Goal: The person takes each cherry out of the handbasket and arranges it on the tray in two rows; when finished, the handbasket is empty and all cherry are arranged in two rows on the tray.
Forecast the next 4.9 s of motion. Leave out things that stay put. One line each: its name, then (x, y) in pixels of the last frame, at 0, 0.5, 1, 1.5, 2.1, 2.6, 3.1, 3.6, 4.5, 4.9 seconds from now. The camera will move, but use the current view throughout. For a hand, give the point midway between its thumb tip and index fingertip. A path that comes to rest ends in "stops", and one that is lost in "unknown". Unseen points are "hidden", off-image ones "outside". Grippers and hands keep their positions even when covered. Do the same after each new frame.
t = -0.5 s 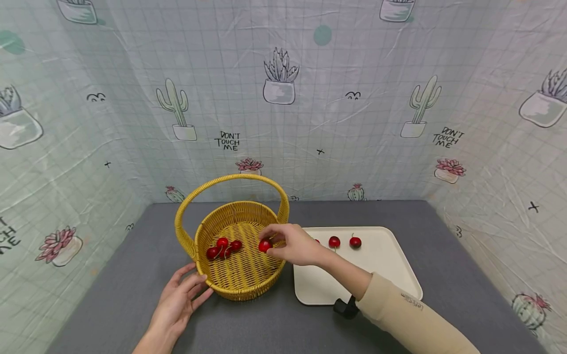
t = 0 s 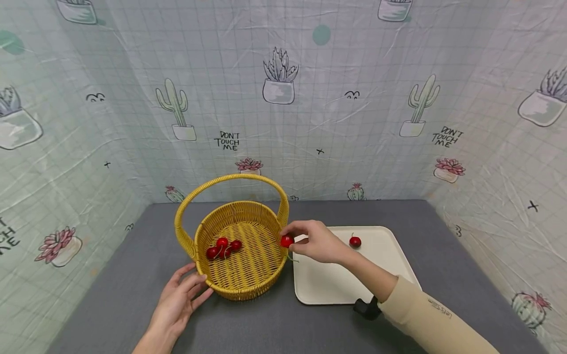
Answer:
red cherry: (286, 241) (309, 235) (331, 232) (351, 231) (370, 237) (375, 241) stops
right hand: (283, 244) (306, 236) (329, 233) (349, 232) (367, 237) (373, 241) (376, 241) (374, 230) (319, 232) (291, 238)

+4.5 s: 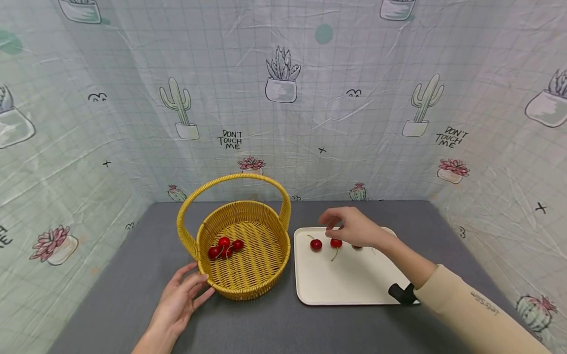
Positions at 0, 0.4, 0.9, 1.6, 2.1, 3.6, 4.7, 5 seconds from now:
red cherry: (237, 245) (237, 245) (237, 245) (237, 245) (237, 245) (242, 249) (264, 242) (278, 242)
right hand: (322, 231) (293, 237) (260, 243) (241, 249) (234, 249) (236, 251) (259, 247) (274, 246)

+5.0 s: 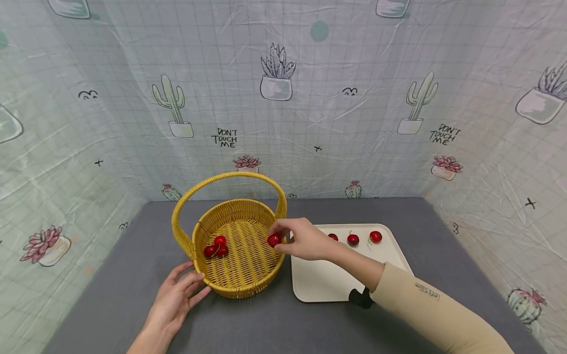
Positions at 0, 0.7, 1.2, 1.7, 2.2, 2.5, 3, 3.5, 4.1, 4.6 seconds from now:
red cherry: (274, 240) (304, 245) (317, 254) (319, 263) (318, 270) stops
right hand: (270, 244) (301, 249) (314, 257) (317, 265) (315, 273) (316, 275) (314, 276) (315, 274) (308, 256) (280, 245)

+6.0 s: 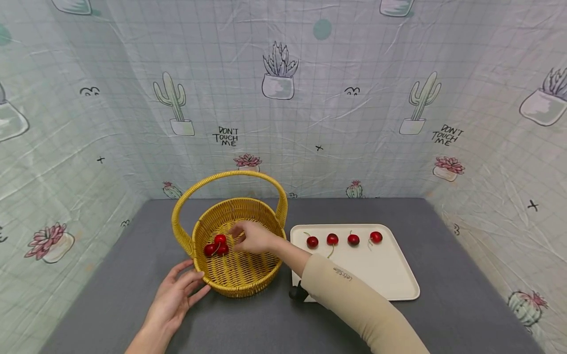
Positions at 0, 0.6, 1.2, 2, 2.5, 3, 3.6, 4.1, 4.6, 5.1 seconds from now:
red cherry: (222, 249) (221, 250) (219, 253) (224, 249) (238, 245) (252, 245) (276, 242) (301, 242) (319, 251) (331, 261)
right hand: (229, 242) (221, 250) (219, 255) (223, 250) (235, 249) (248, 247) (274, 245) (300, 246) (317, 253) (329, 263)

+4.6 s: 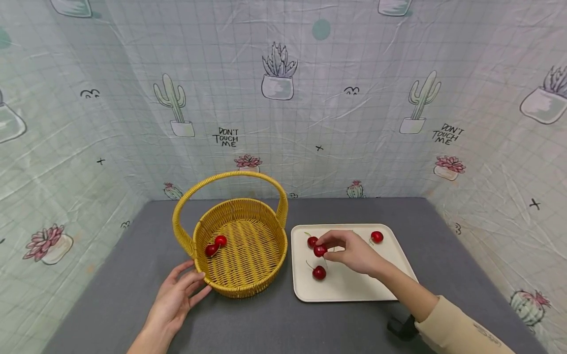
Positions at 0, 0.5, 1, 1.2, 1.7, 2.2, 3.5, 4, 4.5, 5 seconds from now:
red cherry: (320, 251) (332, 261) (337, 268) stops
right hand: (318, 253) (330, 263) (335, 270) (336, 272) (336, 271) (330, 255) (274, 239) (254, 236) (237, 243) (223, 246)

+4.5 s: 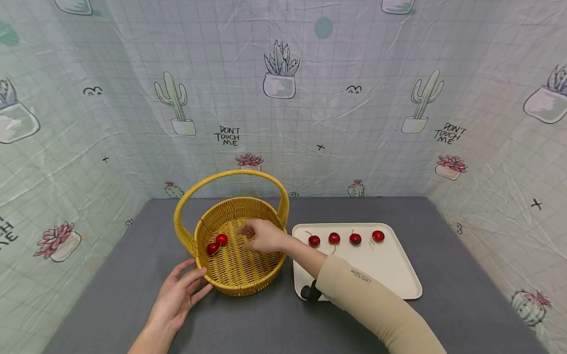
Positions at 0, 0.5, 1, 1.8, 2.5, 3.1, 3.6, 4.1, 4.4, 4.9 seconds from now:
red cherry: (221, 239) (221, 239) (221, 239) (224, 248) (234, 252) (243, 243) (256, 241) (268, 240) (277, 237) (295, 236)
right hand: (238, 242) (224, 244) (215, 248) (217, 255) (228, 256) (236, 249) (248, 248) (263, 244) (272, 241) (291, 240)

